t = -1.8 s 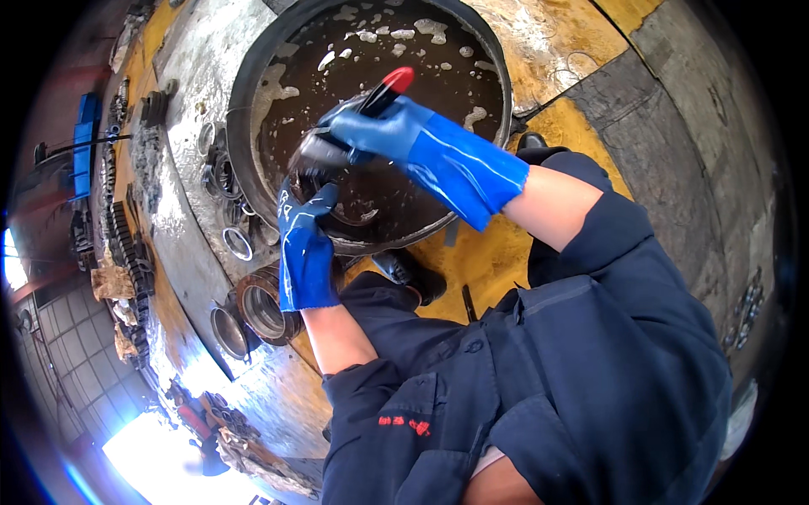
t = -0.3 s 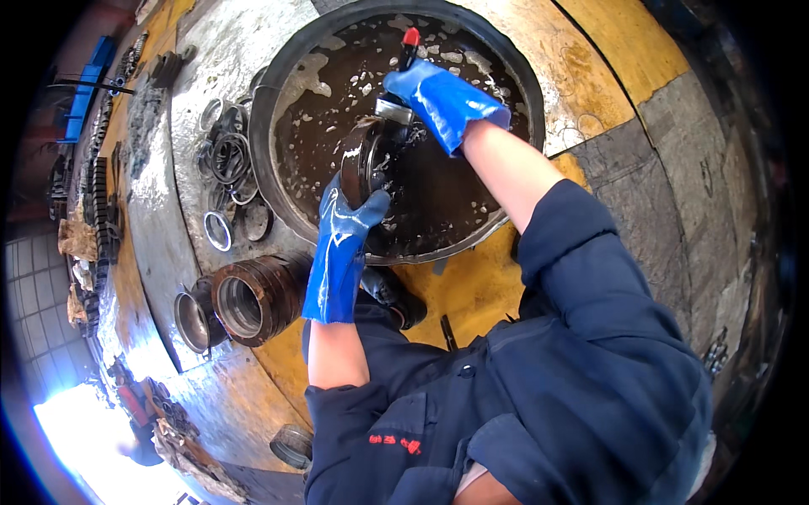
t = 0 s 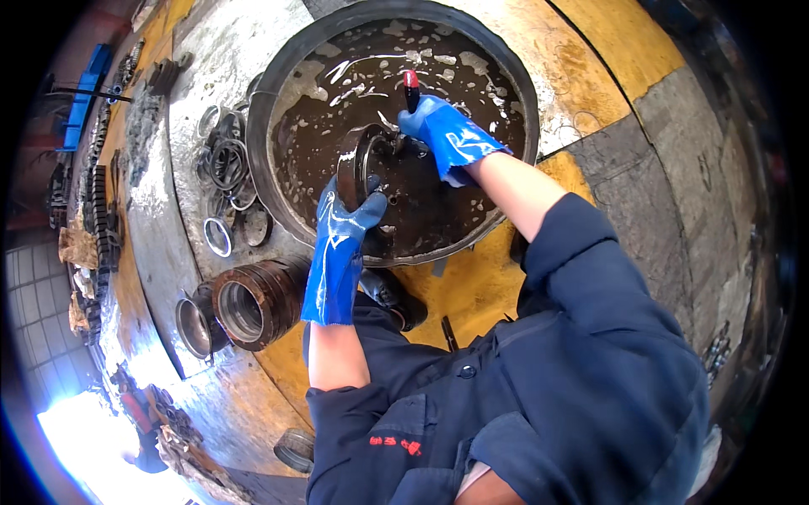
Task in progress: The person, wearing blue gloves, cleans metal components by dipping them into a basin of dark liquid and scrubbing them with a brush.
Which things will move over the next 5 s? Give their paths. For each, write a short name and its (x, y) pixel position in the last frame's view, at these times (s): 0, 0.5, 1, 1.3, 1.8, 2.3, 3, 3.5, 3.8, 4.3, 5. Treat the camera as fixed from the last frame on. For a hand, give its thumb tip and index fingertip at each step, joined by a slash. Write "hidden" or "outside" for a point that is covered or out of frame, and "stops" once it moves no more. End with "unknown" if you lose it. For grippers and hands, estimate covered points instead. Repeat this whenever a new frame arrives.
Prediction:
paintbrush with red-tipped black handle: (412, 111) (353, 133) (398, 104) (426, 124) (427, 96) (371, 128) (404, 109) (348, 140) (406, 123) (414, 121) (398, 168)
metal flange ring with shiny bore: (367, 174) (360, 201) (363, 178) (383, 177) (355, 190) (345, 205) (364, 180) (349, 192) (357, 181) stops
left hand: (383, 198)/(367, 171) (379, 205)/(366, 172) (378, 204)/(358, 180) (388, 163)/(362, 146) (349, 148)/(345, 139) (358, 215)/(359, 188) (341, 199)/(324, 175) (322, 212)/(328, 190) (334, 200)/(322, 182) (342, 191)/(325, 172) (342, 187)/(322, 171)
right hand: (402, 114)/(413, 116) (335, 131)/(351, 133) (387, 96)/(393, 105) (417, 131)/(423, 132) (425, 97)/(425, 106) (357, 136)/(364, 150) (393, 98)/(399, 110) (333, 147)/(339, 154) (401, 110)/(405, 122) (406, 114)/(402, 131) (385, 182)/(383, 169)

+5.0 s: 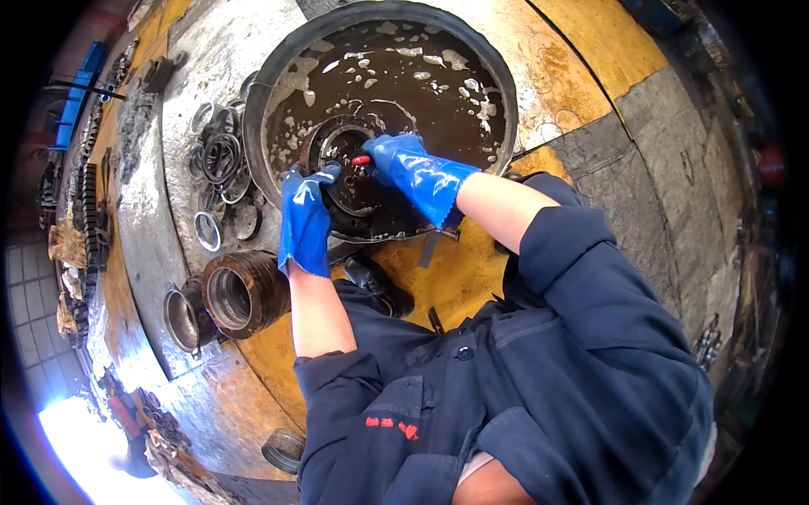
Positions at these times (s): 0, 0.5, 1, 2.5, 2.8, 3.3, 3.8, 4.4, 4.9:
paintbrush with red-tipped black handle: (383, 157) (363, 165) (325, 153) (420, 137) (416, 148) (384, 145) (391, 137) stops
metal flange ring with shiny bore: (348, 167) (348, 173) (328, 186) (344, 183) (335, 190) (372, 184) (406, 182) stops
left hand: (331, 170)/(310, 159) (319, 166)/(301, 152) (271, 168)/(286, 164) (315, 195)/(321, 181) (328, 211)/(333, 197) (366, 205)/(363, 193) (410, 182)/(406, 172) (414, 185)/(412, 174) (418, 198)/(417, 185)
right hand: (371, 170)/(369, 158) (359, 164)/(350, 164) (314, 154)/(318, 164) (414, 141)/(415, 131) (421, 152)/(420, 152) (387, 156)/(389, 152) (401, 154)/(392, 150) stops

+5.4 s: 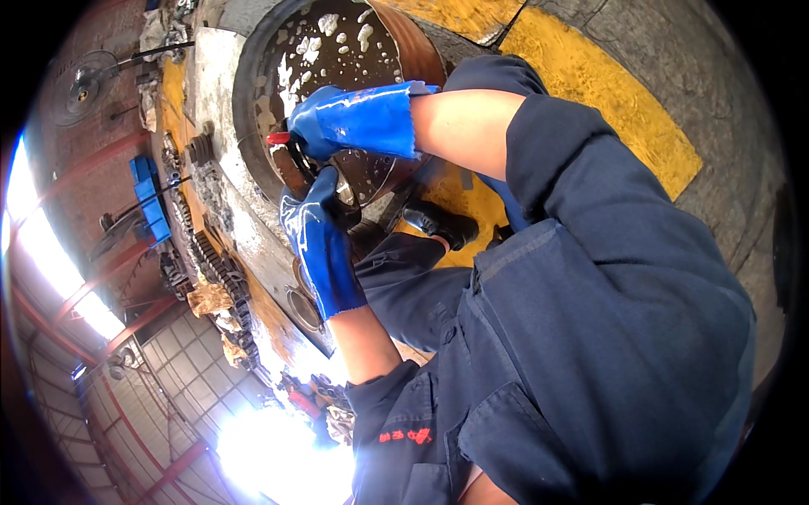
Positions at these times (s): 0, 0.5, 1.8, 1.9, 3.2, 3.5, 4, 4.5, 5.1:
left hand: (328, 194)/(330, 171) (333, 194)/(323, 163) (329, 171)/(321, 162) (329, 170)/(321, 161) (328, 174)/(316, 164) (330, 178)/(316, 167) (334, 179)/(319, 168) (329, 168)/(321, 160) (329, 168)/(324, 164)

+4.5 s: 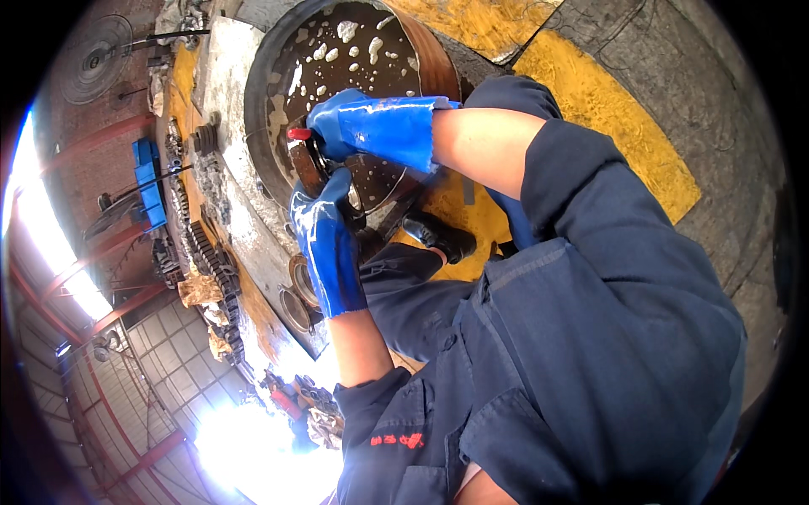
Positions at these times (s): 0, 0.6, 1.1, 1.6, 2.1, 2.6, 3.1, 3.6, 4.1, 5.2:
paintbrush with red-tipped black handle: (317, 136) (316, 137) (317, 132) (315, 135) (318, 135) (322, 134) (333, 129) (326, 160) (344, 144) (357, 156)
metal flange ring with shiny bore: (322, 175) (321, 176) (324, 180) (322, 179) (326, 172) (321, 175) (312, 171) (275, 222) (258, 305) (303, 289)
left hand: (340, 173)/(333, 164) (340, 173)/(335, 168) (344, 187)/(339, 167) (338, 191)/(337, 165) (345, 174)/(340, 169) (344, 178)/(339, 171) (342, 178)/(342, 170) (289, 221)/(295, 211) (270, 295)/(270, 289) (340, 271)/(324, 274)
right hand: (336, 149)/(330, 142) (333, 149)/(327, 143) (332, 146)/(328, 143) (334, 151)/(330, 146) (336, 147)/(330, 143) (336, 146)/(333, 142) (337, 142)/(336, 133) (320, 172)/(321, 164) (338, 154)/(337, 148) (354, 160)/(346, 156)

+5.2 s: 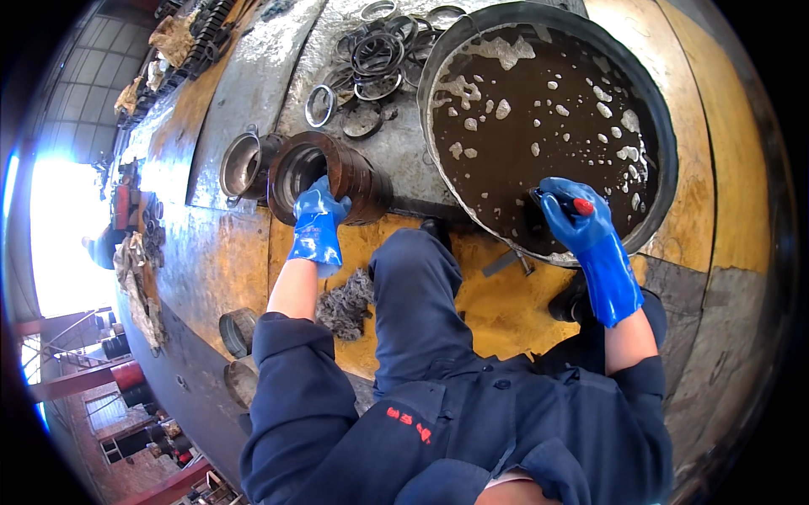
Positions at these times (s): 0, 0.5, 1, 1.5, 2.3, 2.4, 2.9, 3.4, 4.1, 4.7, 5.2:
paintbrush with red-tipped black handle: (556, 202) (554, 202) (622, 160) (666, 171) (676, 172) (677, 172) (677, 171) (693, 187) (694, 183) (674, 170) (656, 159)
dark metal flange ring with bolt holes: hidden hidden hidden hidden hidden hidden hidden hidden (598, 179) (613, 187) (541, 158)
left hand: (348, 200)/(326, 180) (347, 201)/(324, 179) (344, 138)/(324, 127) (556, 120)/(530, 105) (569, 159)/(566, 148) (559, 155)/(556, 145) (535, 131)/(530, 130) (539, 134)/(531, 129) (579, 162)/(587, 172) (614, 181)/(621, 177) (521, 138)/(520, 125)
right hand: (549, 199)/(549, 188) (546, 199)/(546, 189) (627, 141)/(613, 148) (679, 165)/(664, 162) (688, 169)/(678, 163) (690, 168)/(679, 164) (687, 163)/(668, 162) (704, 186)/(682, 180) (708, 179)/(684, 173) unknown

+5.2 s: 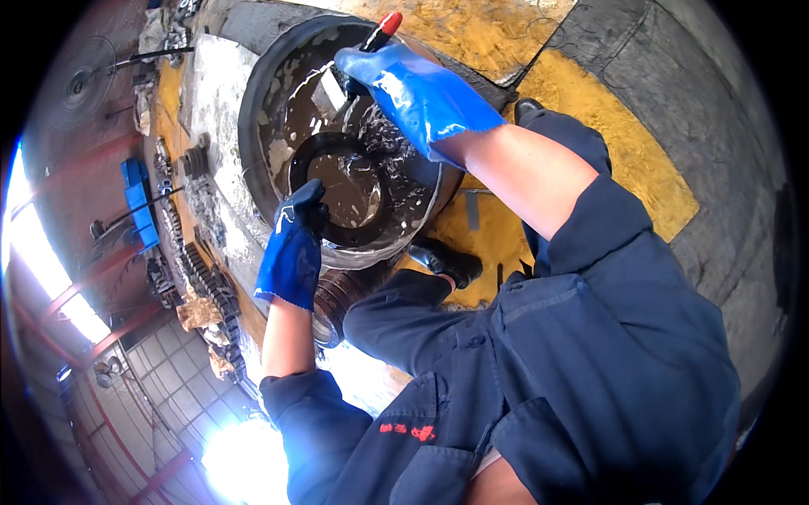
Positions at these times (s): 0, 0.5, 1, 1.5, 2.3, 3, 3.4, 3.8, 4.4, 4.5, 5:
paintbrush with red-tipped black handle: (354, 71) (385, 141) (301, 227) (342, 133) (339, 141) (336, 229) (358, 195) (345, 217) (335, 199) (349, 212) (362, 191)
dark metal flange ring with bolt holes: (340, 188) (348, 200) (327, 227) (329, 217) (324, 221) (327, 220) (328, 221) (327, 222) (329, 216) (331, 217) (326, 223)
left hand: (309, 214)/(307, 200) (330, 205)/(326, 199) (321, 247)/(316, 228) (324, 241)/(314, 215) (315, 246)/(312, 225) (301, 246)/(293, 234) (294, 246)/(290, 230) (302, 250)/(290, 230) (306, 242)/(293, 223) (307, 242)/(294, 223) (298, 237)/(305, 226)
right hand: (344, 64)/(349, 81) (369, 139)/(381, 150) (290, 239)/(289, 236) (325, 137)/(336, 140) (328, 145)/(340, 152) (327, 236)/(325, 230) (345, 206)/(361, 201) (345, 224)/(346, 221) (338, 204)/(315, 203) (347, 224)/(332, 213) (371, 200)/(368, 189)

